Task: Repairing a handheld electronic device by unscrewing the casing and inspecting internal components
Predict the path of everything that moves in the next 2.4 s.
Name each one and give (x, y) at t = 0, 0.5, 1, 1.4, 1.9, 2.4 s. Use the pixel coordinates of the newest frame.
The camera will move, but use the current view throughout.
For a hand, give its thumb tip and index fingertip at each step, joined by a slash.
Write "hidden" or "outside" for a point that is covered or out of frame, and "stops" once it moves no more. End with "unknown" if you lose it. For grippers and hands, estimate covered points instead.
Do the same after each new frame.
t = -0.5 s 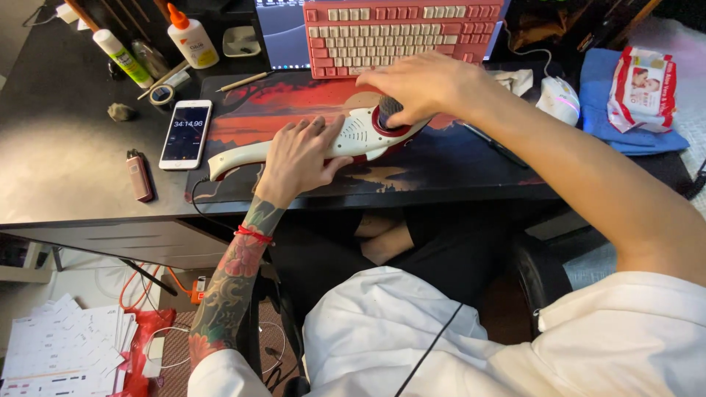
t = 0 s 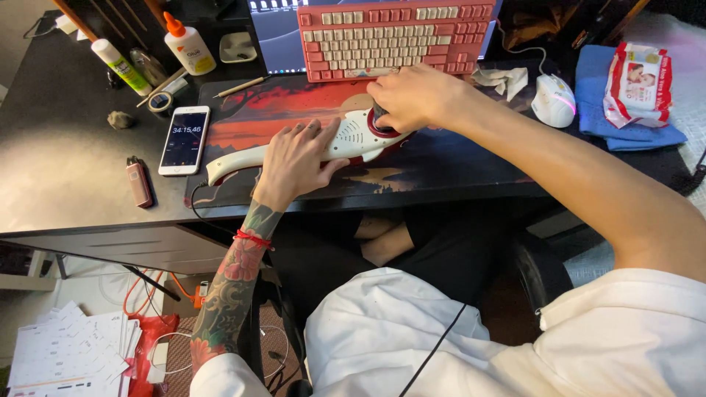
white and red handheld massager: (336, 142) (338, 142) (338, 143) (340, 134) (336, 118) (337, 119)
left hand: (347, 161)/(337, 120) (347, 164)/(340, 119) (346, 165)/(339, 119) (348, 160)/(341, 111) (342, 146)/(343, 93) (340, 150)/(348, 90)
right hand: (378, 124)/(385, 99) (376, 129)/(389, 100) (375, 122)/(379, 91) (391, 140)/(382, 79) (396, 141)/(392, 84) (384, 144)/(387, 80)

